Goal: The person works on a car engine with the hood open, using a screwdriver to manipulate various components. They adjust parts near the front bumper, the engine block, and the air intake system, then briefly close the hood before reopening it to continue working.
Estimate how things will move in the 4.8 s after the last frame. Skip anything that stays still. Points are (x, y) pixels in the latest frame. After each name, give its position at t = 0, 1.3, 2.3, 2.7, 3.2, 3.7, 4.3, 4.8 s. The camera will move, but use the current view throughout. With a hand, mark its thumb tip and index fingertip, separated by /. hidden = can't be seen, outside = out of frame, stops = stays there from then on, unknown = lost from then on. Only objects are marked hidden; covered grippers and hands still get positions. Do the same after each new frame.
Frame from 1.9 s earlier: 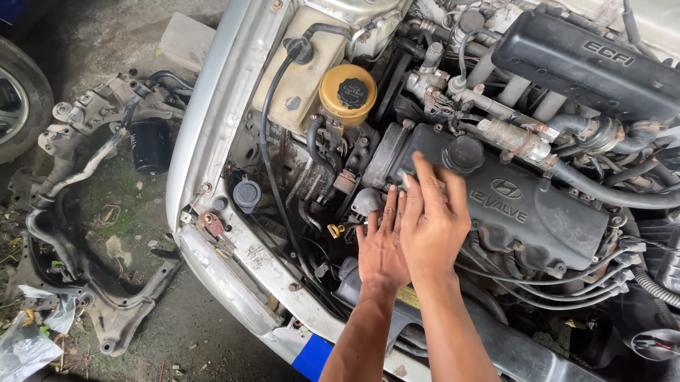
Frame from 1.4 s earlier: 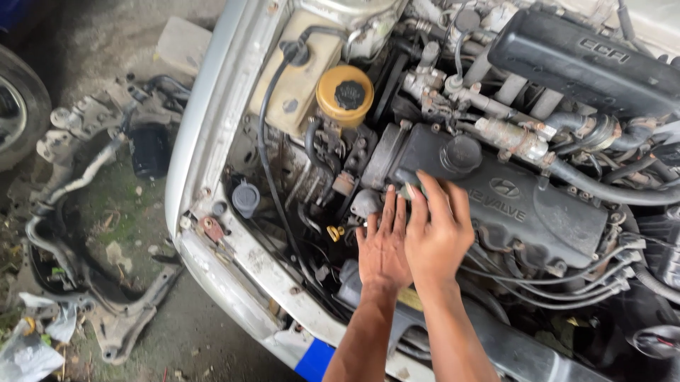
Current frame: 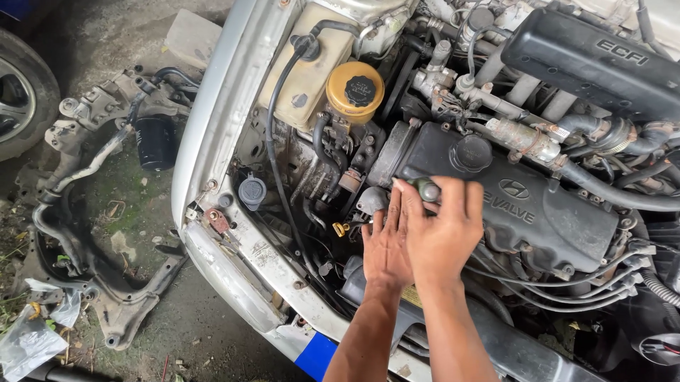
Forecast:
green-handled screwdriver: (422, 188) (422, 190) (384, 119) (375, 112) (378, 116) (380, 118) (371, 84) (369, 74)
left hand: (413, 247)/(410, 194) (421, 251)/(403, 192) (354, 151)/(345, 138) (358, 139)/(355, 125) (377, 129)/(375, 113) (391, 141)/(385, 120) (366, 136)/(359, 122) (369, 135)/(370, 127)
right hand: (400, 179)/(431, 178) (430, 178)/(448, 189) (382, 125)/(404, 116) (369, 112)/(387, 105) (366, 87)/(389, 108) (384, 102)/(409, 136) (370, 76)/(385, 60) (363, 69)/(371, 48)

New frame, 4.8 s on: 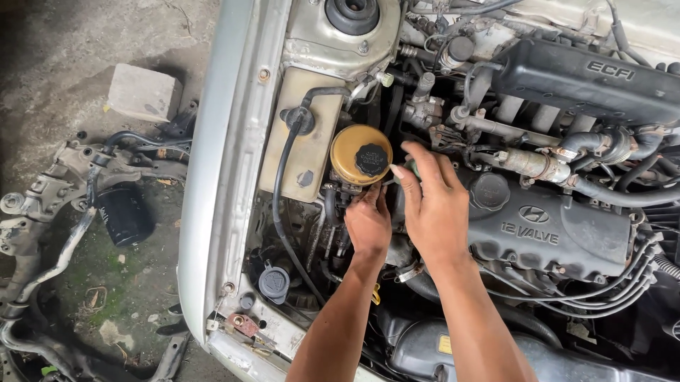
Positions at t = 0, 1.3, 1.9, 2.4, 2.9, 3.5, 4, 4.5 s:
green-handled screwdriver: (409, 170) (399, 182) (403, 181) (399, 180) (394, 201) (550, 172) (532, 128) (530, 99)
left hand: (385, 191)/(382, 182) (379, 199)/(382, 190) (382, 198)/(384, 190) (382, 201)/(384, 190) (387, 200)/(383, 198) (454, 173)/(446, 156) (463, 139)/(452, 124) (458, 138)/(445, 126)
right hand: (401, 165)/(406, 143) (406, 179)/(408, 155) (412, 178)/(414, 149) (408, 180)/(410, 147) (391, 202)/(395, 176) (563, 174)/(599, 149) (537, 135)/(562, 112) (542, 101)/(543, 72)

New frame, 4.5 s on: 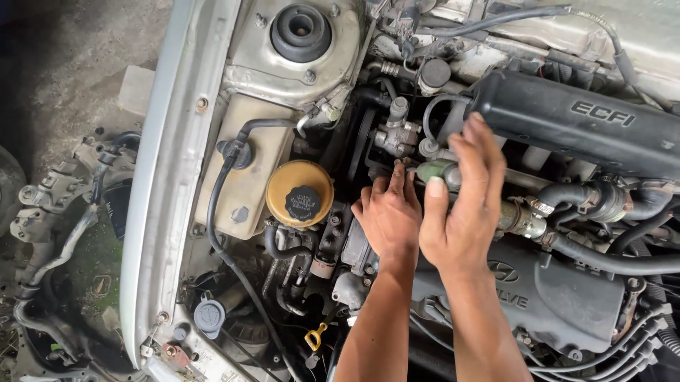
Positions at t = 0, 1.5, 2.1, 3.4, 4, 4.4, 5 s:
green-handled screwdriver: (431, 172) (434, 158) (420, 162) (433, 156) (438, 161) (469, 153) (464, 147)
right hand: (440, 178)/(451, 139) (450, 158)/(449, 122) (426, 168)/(433, 146) (446, 165)/(457, 128) (425, 162)/(450, 139) (481, 155)/(502, 130) (484, 151)/(497, 128)

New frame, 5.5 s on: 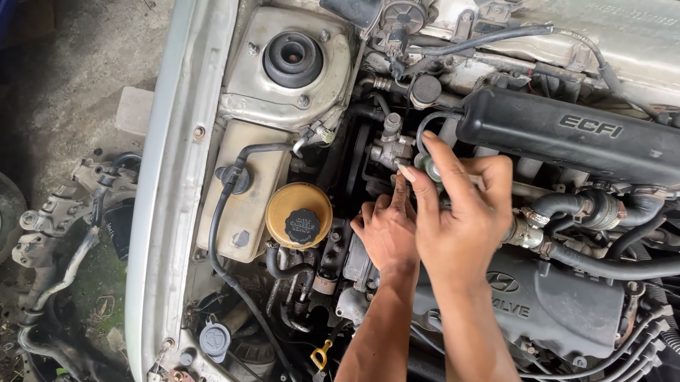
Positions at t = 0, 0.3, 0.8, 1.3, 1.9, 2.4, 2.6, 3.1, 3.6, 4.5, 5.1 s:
green-handled screwdriver: (427, 166) (432, 165) (439, 164) (431, 165) (431, 167) (431, 164) (432, 164) (425, 165) (429, 166) (443, 177) (431, 174)
left hand: (407, 210)/(398, 172) (408, 208)/(397, 175) (405, 203)/(400, 171) (404, 208)/(399, 172) (407, 204)/(400, 173) (406, 204)/(399, 173) (406, 204)/(401, 173) (407, 204)/(400, 173) (406, 203)/(400, 172) (402, 200)/(373, 172) (405, 202)/(389, 170)
right hand: (409, 168)/(435, 139) (404, 158)/(417, 134) (444, 153)/(464, 133) (445, 163)/(453, 132) (437, 164)/(454, 138) (438, 162)/(463, 128) (444, 165)/(457, 129) (425, 162)/(442, 141) (446, 163)/(455, 127) (468, 165)/(476, 157) (420, 173)/(459, 144)

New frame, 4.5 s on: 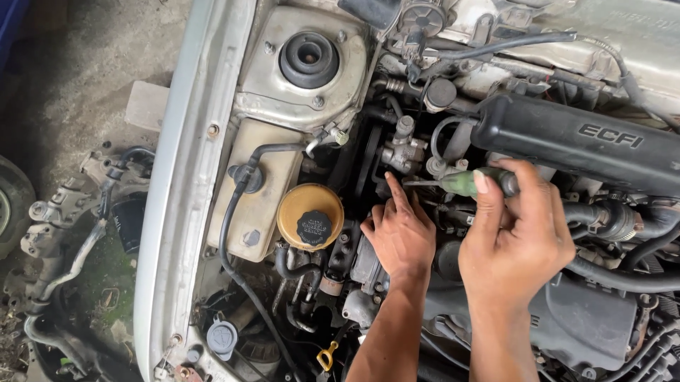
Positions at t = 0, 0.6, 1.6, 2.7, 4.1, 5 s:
green-handled screwdriver: (463, 184) (451, 180) (436, 177) (433, 180) (456, 160) (433, 186)
left hand: (414, 203)/(385, 174) (417, 206)/(401, 173) stops
right hand: (490, 172)/(498, 165) (440, 178)/(482, 151) (458, 167)/(457, 140) (451, 171)/(450, 147) (451, 143)/(481, 114) (436, 170)/(464, 137)

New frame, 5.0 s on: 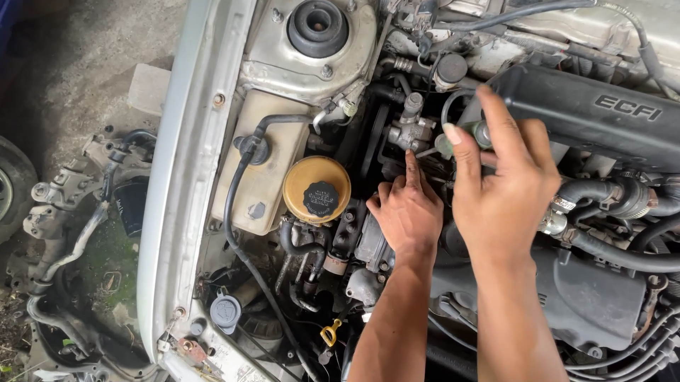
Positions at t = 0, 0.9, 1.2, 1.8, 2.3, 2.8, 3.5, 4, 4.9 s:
green-handled screwdriver: (448, 144) (437, 145) (443, 155) outside outside outside outside outside outside
left hand: (420, 184)/(408, 152) (423, 186)/(403, 150) (423, 187)/(405, 154) (440, 188)/(427, 170) (561, 251)/(568, 213) (555, 245)/(556, 209) stops
right hand: (452, 126)/(483, 91) (448, 126)/(475, 106) (436, 155)/(460, 127) outside outside outside outside outside outside

